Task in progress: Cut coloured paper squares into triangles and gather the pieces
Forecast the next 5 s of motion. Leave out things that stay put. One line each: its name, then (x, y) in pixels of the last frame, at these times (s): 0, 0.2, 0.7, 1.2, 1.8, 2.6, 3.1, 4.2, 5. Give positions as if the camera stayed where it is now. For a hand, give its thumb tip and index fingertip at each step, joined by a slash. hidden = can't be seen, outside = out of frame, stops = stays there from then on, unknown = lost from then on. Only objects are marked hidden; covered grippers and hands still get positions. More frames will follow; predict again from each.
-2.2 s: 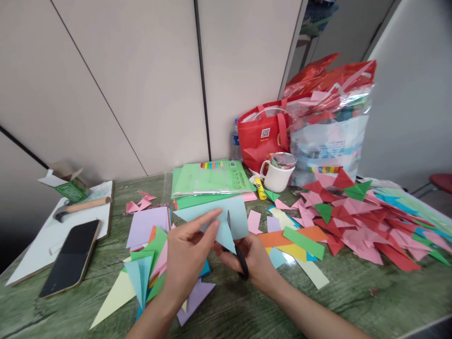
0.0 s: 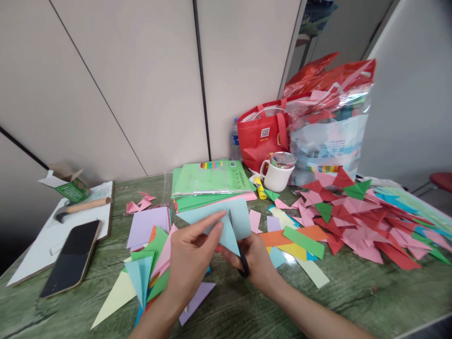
black-handled scissors: (239, 247) (239, 247) (239, 245) (239, 246) (240, 247) (241, 247) (246, 236) (252, 215) (236, 233)
light blue folded paper: (220, 219) (221, 219) (221, 220) (221, 220) (221, 222) (223, 224) (212, 223) (155, 255) (155, 255)
light blue paper strip: hidden hidden hidden hidden hidden hidden (270, 210) (296, 264) (296, 264)
green paper strip: hidden hidden hidden hidden hidden hidden (228, 228) (246, 202) (274, 236)
left hand: (223, 225)/(223, 214) (223, 226)/(224, 215) (224, 227)/(225, 214) (223, 227)/(225, 215) (224, 229)/(227, 216) (228, 231)/(232, 218) (217, 227)/(224, 220) (208, 230)/(210, 217) (204, 218)/(200, 211)
right hand: (217, 254)/(226, 241) (217, 255)/(222, 234) (216, 251)/(221, 227) (217, 253)/(220, 232) (218, 252)/(221, 236) (219, 249)/(222, 232) (231, 231)/(237, 225) (255, 219)/(251, 205) (242, 236)/(232, 223)

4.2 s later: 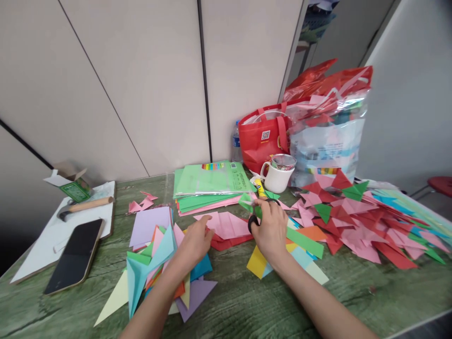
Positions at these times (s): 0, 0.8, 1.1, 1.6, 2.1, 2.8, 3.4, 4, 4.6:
black-handled scissors: (254, 215) (237, 233) (237, 233) (237, 233) (237, 232) (239, 232) (242, 233) (229, 253) (231, 249)
pink folded paper: (222, 224) (217, 223) (217, 224) (216, 225) (216, 225) (222, 225) (186, 197) (206, 199) (212, 200)
green paper strip: (247, 202) (275, 235) stops
left hand: (210, 229)/(212, 217) (206, 217)/(202, 210) (207, 221)/(205, 212) (197, 215)/(197, 214) (190, 216)/(191, 217) (225, 224)/(224, 215) (192, 204)/(185, 192) (214, 213)/(206, 195) (217, 215)/(210, 196)
right hand: (256, 219)/(252, 206) (243, 236)/(234, 222) (244, 237)/(234, 222) (242, 237)/(233, 223) (243, 238)/(233, 224) (241, 233)/(234, 222) (228, 232)/(230, 219) (216, 271)/(214, 246) (219, 264)/(217, 246)

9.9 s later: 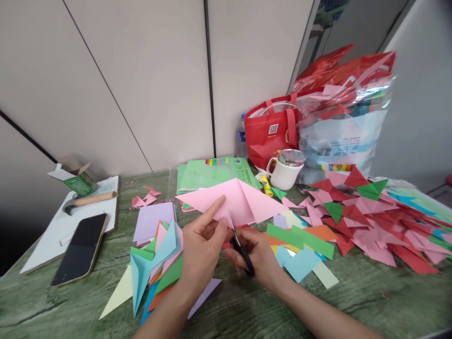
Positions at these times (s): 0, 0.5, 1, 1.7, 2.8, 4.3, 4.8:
pink folded paper: (223, 201) (222, 201) (225, 206) (225, 206) (210, 207) (225, 213) (225, 212)
left hand: (228, 219)/(220, 197) (219, 213)/(213, 192) (223, 217)/(224, 198) (224, 218)/(223, 198) (214, 215)/(216, 197) (228, 220)/(231, 206) (229, 218)/(231, 203)
right hand: (220, 257)/(224, 245) (220, 258)/(226, 241) (224, 256)/(227, 240) (222, 255)/(228, 242) (226, 269)/(214, 224) (224, 256)/(230, 247) (223, 257)/(231, 248)

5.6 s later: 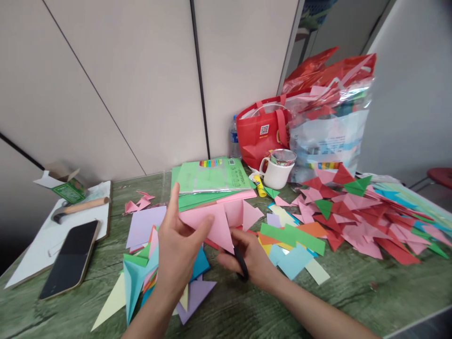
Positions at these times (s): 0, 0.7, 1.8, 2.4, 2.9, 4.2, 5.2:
black-handled scissors: (238, 256) (233, 253) (240, 263) (242, 265) (241, 257) (240, 232) (247, 230)
pink folded paper: (213, 222) (209, 228) (212, 230) (213, 230) (215, 231) (158, 258) (158, 258)
pink pointed paper piece: hidden hidden hidden hidden hidden (221, 249) (220, 223)
left hand: (211, 214)/(178, 186) (218, 220)/(216, 237) (217, 223)/(214, 250) (219, 225)/(217, 250) (222, 225)/(221, 248) (206, 251)/(215, 246) (219, 226)/(228, 226)
right hand: (215, 262)/(220, 251) (216, 269)/(219, 255) (214, 270)/(218, 256) (213, 269)/(219, 254) (216, 267)/(223, 254) (229, 229)/(234, 214) (230, 226)/(237, 214)

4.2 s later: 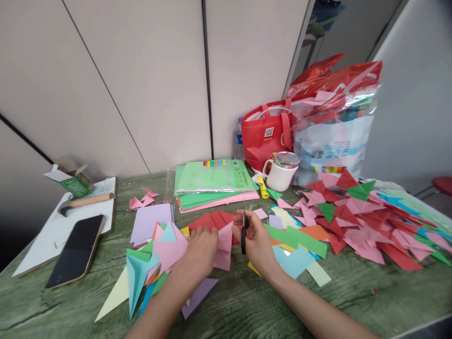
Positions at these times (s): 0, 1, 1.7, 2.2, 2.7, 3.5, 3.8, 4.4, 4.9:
black-handled scissors: (244, 231) (251, 228) (228, 255) (231, 250) stops
pink pointed paper piece: (224, 247) (225, 221) (199, 193) (212, 201) stops
left hand: (209, 248)/(217, 243) (224, 223)/(232, 223) (208, 208)/(199, 190) (219, 213)/(214, 195) (220, 214)/(214, 195) (222, 214)/(215, 195) (222, 216)/(215, 196) (220, 214)/(215, 197) (215, 212)/(212, 194)
right hand: (233, 227)/(237, 213) (235, 223)/(240, 213) (215, 273)/(211, 248) (217, 266)/(214, 243) (217, 266)/(215, 243) (217, 263)/(220, 250) (217, 263)/(221, 251) (216, 257)/(217, 249) (215, 264)/(217, 246)

